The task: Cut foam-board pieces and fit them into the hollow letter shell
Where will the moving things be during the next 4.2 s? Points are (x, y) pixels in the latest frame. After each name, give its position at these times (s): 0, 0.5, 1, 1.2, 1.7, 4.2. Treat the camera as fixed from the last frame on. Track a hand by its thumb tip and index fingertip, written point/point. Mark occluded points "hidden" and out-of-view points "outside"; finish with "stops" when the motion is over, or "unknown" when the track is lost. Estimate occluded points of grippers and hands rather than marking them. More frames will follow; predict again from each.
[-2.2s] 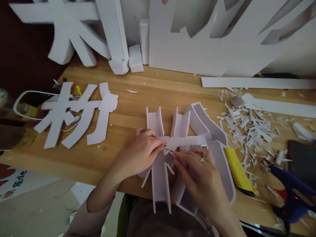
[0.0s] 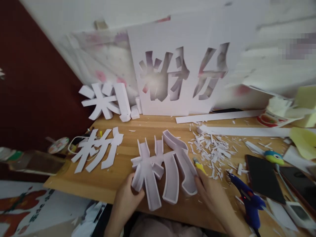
hollow white foam letter shell: (164, 169) (155, 130) (151, 146) (151, 146) (155, 146) (149, 148)
yellow utility knife: (200, 169) (200, 169) (200, 169) (200, 169) (200, 169) (219, 173)
left hand: (139, 187)/(140, 176) (126, 139)/(124, 128) (129, 154)/(127, 143) (127, 156)/(123, 146) (141, 146)/(139, 140) (140, 148)/(140, 144)
right hand: (196, 174)/(191, 176) (191, 140)/(192, 150) (173, 157)/(172, 159) (177, 164)/(175, 163) (171, 162)/(175, 154) (222, 183)/(218, 175)

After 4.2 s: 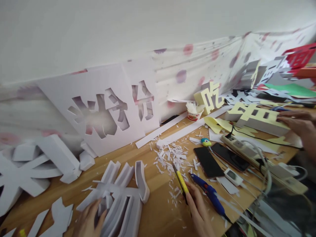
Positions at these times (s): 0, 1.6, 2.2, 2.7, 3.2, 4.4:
hollow white foam letter shell: (116, 197) (121, 197) (118, 199) (119, 200) (145, 210) (151, 209)
yellow utility knife: (182, 182) hidden hidden (143, 192) (176, 191) (185, 198)
small white foam-board piece: (63, 216) (63, 216) (59, 223) (74, 211) (95, 231) (139, 202)
left hand: (101, 210)/(102, 202) (134, 226)/(140, 222) (56, 227)/(52, 223) (64, 218)/(63, 216) (80, 229)/(89, 225) (127, 200)/(136, 198)

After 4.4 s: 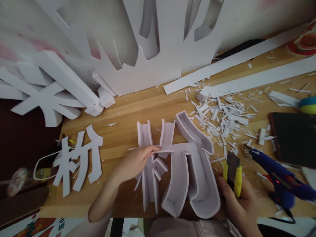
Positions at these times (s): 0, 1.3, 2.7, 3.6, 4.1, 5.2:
yellow utility knife: (233, 174) (228, 172) (233, 174) (226, 170) (226, 171) (254, 180)
left hand: (152, 153)/(162, 152) (151, 153)/(158, 154) (151, 153)/(157, 154) (152, 153)/(154, 156) stops
right hand: (217, 178)/(217, 173) (215, 176)/(215, 171) (214, 179)/(219, 175) (212, 176)/(214, 171) (212, 176)/(213, 173) (225, 184)/(226, 183)

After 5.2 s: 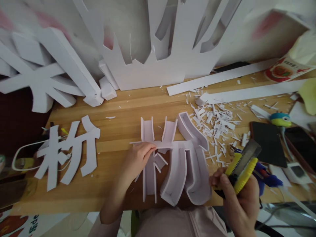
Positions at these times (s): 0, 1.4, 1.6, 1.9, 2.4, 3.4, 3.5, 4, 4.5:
yellow utility knife: (242, 169) (241, 172) (241, 173) (208, 171) (167, 172) stops
left hand: (153, 147)/(156, 151) (151, 150)/(156, 152) (153, 152)/(156, 149) (155, 155)/(156, 148) (156, 156)/(157, 149) (156, 155)/(157, 148) (155, 155)/(157, 148) (151, 151)/(156, 149) (153, 150)/(156, 149)
right hand: (219, 173)/(219, 173) (222, 178)/(231, 166) (222, 180)/(236, 165) (203, 187)/(212, 158) (171, 190)/(166, 162) (167, 191)/(164, 164) stops

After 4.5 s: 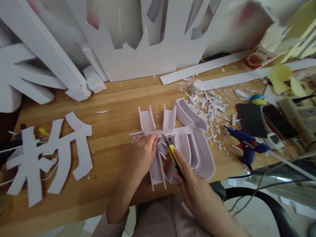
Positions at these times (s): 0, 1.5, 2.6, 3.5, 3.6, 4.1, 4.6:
yellow utility knife: (175, 157) hidden (201, 87) (228, 125) (226, 127) (216, 136) (215, 136)
small white foam-board piece: (163, 136) (238, 9) hidden (163, 124) (163, 128) (161, 133) (162, 134)
left hand: (156, 139)/(159, 137) (209, 19)/(215, 27) unknown

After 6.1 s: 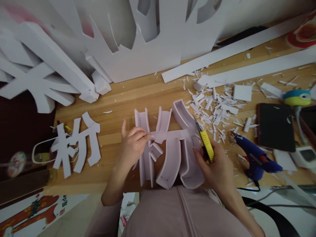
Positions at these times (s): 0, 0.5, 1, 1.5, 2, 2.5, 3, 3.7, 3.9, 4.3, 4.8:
yellow utility knife: (205, 143) (205, 143) (207, 141) (200, 145) (178, 170) (194, 147) (204, 138) (170, 164) (169, 163) (170, 165) (170, 167)
small white foam-board piece: (153, 136) (152, 137) (158, 140) (175, 150) (171, 146) (164, 144) (179, 160) (160, 143) (155, 142) (155, 141) (154, 144)
left hand: (147, 137)/(153, 139) (142, 141)/(152, 139) (150, 137)/(155, 139) (164, 157)/(161, 161) (165, 150)/(166, 172) (159, 152)/(160, 171) (169, 169)/(172, 170) (148, 159)/(158, 170) (144, 159)/(154, 170) (143, 158)/(150, 174) (142, 162)/(149, 178)
right hand: (195, 148)/(200, 141) (194, 148)/(200, 140) (191, 150)/(192, 146) (180, 150)/(179, 151) (180, 156)/(172, 156) (188, 157)/(181, 139) (187, 146)/(182, 143) (173, 176)/(171, 157) (171, 174)/(169, 157) (173, 178)/(171, 158) (172, 180)/(170, 158)

